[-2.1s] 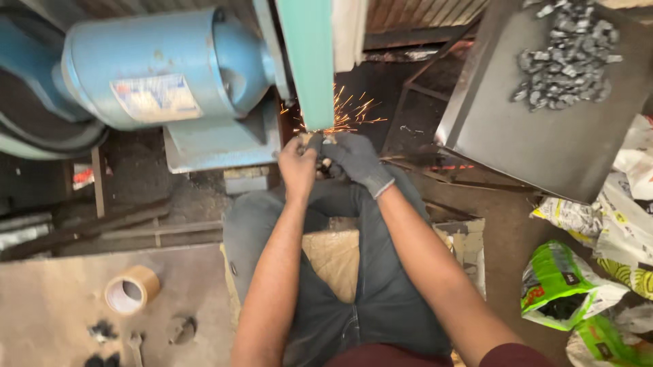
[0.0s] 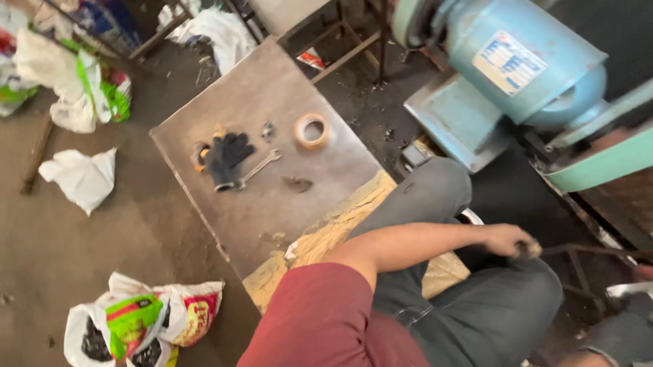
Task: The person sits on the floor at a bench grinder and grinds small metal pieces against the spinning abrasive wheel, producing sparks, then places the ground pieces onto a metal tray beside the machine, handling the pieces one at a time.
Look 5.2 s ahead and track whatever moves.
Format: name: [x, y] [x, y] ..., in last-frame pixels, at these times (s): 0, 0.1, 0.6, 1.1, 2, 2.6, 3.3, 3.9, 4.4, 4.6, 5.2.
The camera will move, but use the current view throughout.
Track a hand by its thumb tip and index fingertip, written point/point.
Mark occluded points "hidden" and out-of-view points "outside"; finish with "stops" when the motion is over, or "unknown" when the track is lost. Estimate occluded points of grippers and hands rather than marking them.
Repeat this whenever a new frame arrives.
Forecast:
small curved metal piece: hidden [578, 257] [538, 223] [517, 202] [524, 204] [513, 217] [529, 199] [528, 204] hidden hidden hidden
left hand: [532, 260]/[560, 256] [538, 245]/[567, 234] [508, 221]/[534, 206] [491, 202]/[503, 198] [499, 193]/[509, 200] [490, 205]/[501, 199] [498, 197]/[507, 191] [501, 195]/[514, 200] [482, 223]/[495, 216] [480, 249]/[497, 241] [496, 229]/[510, 231]
right hand: [613, 276]/[648, 277] [562, 262]/[596, 254] [531, 241]/[528, 228] [517, 207]/[509, 210] [549, 204]/[540, 201] [504, 221]/[502, 219] [527, 206]/[533, 201] [550, 199]/[544, 197] outside outside [545, 259]/[572, 258]

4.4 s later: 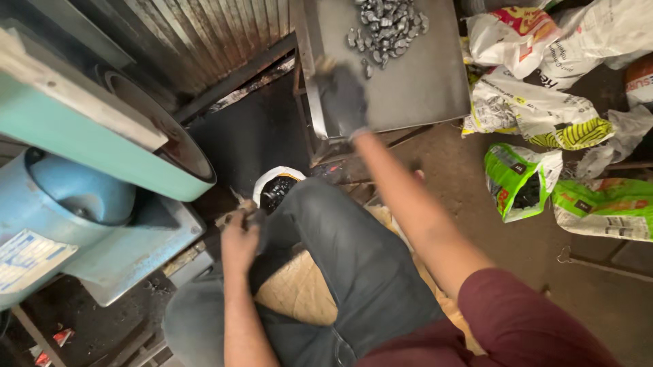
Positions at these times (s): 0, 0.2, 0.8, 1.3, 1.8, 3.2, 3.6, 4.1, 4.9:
small curved metal piece: hidden hidden [270, 183] [247, 210] [231, 184] [238, 194] [232, 177] [243, 197] [231, 193]
left hand: [254, 223]/[248, 206] [281, 228]/[274, 208] [261, 207]/[264, 192] [252, 217]/[226, 204] [230, 208]/[228, 190] [232, 209]/[229, 199] [220, 205]/[230, 184] [233, 215]/[227, 204] [223, 209]/[214, 196]
right hand: [320, 74]/[331, 78] [341, 45]/[341, 23] [285, 192]/[283, 169] [260, 230]/[256, 218] [227, 193]/[226, 188] [241, 191]/[235, 187] [233, 167]/[229, 168] [244, 209]/[247, 211] [231, 199]/[222, 184]

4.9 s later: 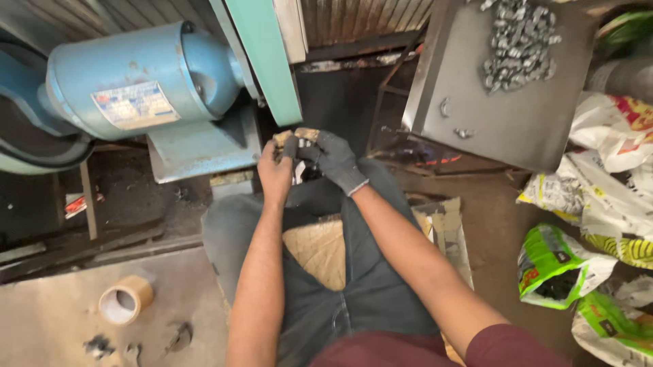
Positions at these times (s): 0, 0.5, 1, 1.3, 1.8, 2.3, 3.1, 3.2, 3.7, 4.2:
small curved metal piece: [303, 143] [311, 131] hidden hidden hidden hidden hidden hidden hidden hidden
small curved metal piece: [445, 107] [445, 107] [397, 131] [368, 145] [319, 168] [298, 153] [300, 137] [305, 136] [316, 152] [308, 130]
left hand: [288, 154]/[286, 138] [291, 151]/[303, 135] [309, 186]/[306, 167] [328, 174]/[331, 156] [303, 167]/[294, 152] [277, 149]/[288, 154] [292, 160]/[298, 143] [293, 157]/[295, 139] [300, 161]/[303, 161] [290, 151]/[303, 136]
right hand: [303, 147]/[302, 131] [313, 113]/[309, 115] [423, 109]/[433, 106] [425, 99]/[432, 91] [316, 176]/[316, 170] [293, 159]/[298, 157] [303, 150]/[303, 151] [301, 141]/[303, 149] [315, 158]/[310, 144] [315, 116]/[310, 116]

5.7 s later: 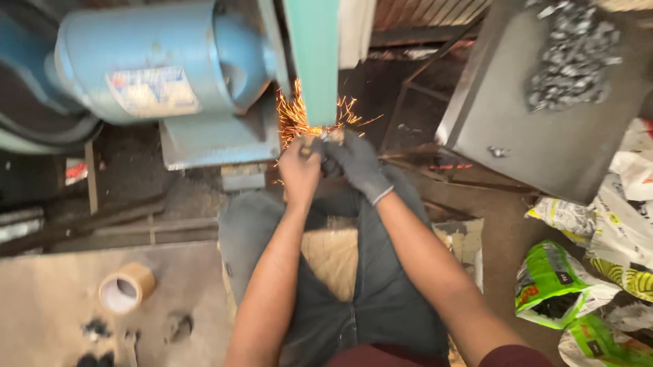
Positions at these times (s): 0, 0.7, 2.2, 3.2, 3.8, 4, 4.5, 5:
small curved metal piece: [326, 134] [336, 123] hidden hidden hidden hidden hidden hidden
small curved metal piece: [498, 152] [498, 152] [337, 183] [335, 154] [327, 147] [343, 160] [339, 130] [337, 160]
left hand: [312, 148]/[308, 134] [314, 142]/[325, 129] [323, 169]/[317, 150] [314, 173]/[320, 150] [314, 157]/[312, 146] [321, 159]/[324, 160] [308, 144]/[321, 132] [311, 159]/[313, 145]
right hand: [328, 146]/[326, 143] [342, 117]/[339, 116] [337, 183]/[337, 174] [330, 165]/[329, 158] [331, 154]/[339, 144] [340, 159]/[334, 143] [341, 114]/[336, 112] [327, 167]/[326, 167]

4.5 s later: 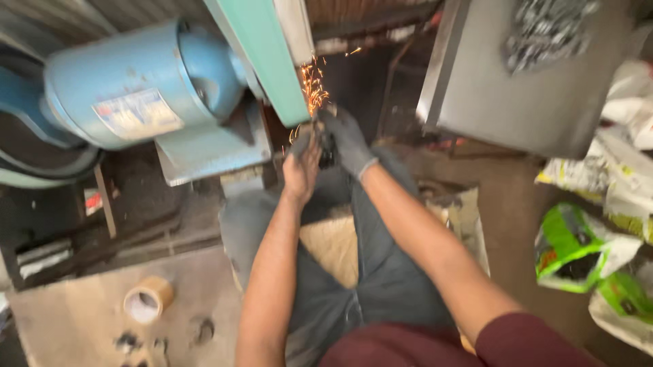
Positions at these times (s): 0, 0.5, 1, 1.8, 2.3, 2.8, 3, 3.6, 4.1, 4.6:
small curved metal piece: [319, 123] [320, 153] [308, 129] [317, 120] hidden hidden hidden hidden hidden hidden
small curved metal piece: hidden hidden hidden hidden hidden hidden hidden [335, 171] [334, 167] [316, 126]
small bunch of metal pieces: hidden hidden hidden hidden hidden [477, 81] [473, 95] [469, 104] stops
left hand: [297, 142]/[309, 128] [302, 156]/[301, 142] [299, 141]/[300, 137] [301, 143]/[311, 127] [318, 173]/[319, 156] [342, 185]/[340, 163] [331, 182]/[335, 160] [317, 179]/[310, 149] [319, 195]/[318, 155] [303, 151]/[305, 135]
right hand: [322, 108]/[317, 106] [317, 161]/[316, 161] [311, 136]/[314, 128] [321, 101]/[318, 103] [450, 44]/[451, 44] [466, 91]/[474, 78] [455, 89]/[462, 76] [335, 190]/[337, 177] [332, 197]/[333, 186] [314, 130]/[313, 132]

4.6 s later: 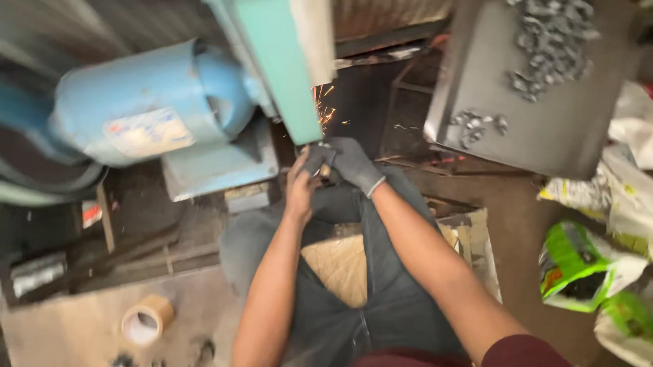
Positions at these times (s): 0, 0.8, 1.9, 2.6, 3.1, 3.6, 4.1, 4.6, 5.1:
left hand: [309, 169]/[311, 153] [336, 142]/[324, 122] [301, 158]/[318, 142] [300, 161]/[294, 148] [302, 166]/[302, 152] [301, 165]/[316, 145] [328, 184]/[325, 167] [319, 184]/[322, 164] [323, 181]/[313, 163]
right hand: [321, 148]/[319, 151] [328, 140]/[321, 136] [336, 132]/[331, 130] [316, 157]/[315, 152] [324, 160]/[322, 145] [328, 122]/[325, 123] [449, 124]/[446, 106] [343, 183]/[345, 173] [326, 194]/[332, 186]

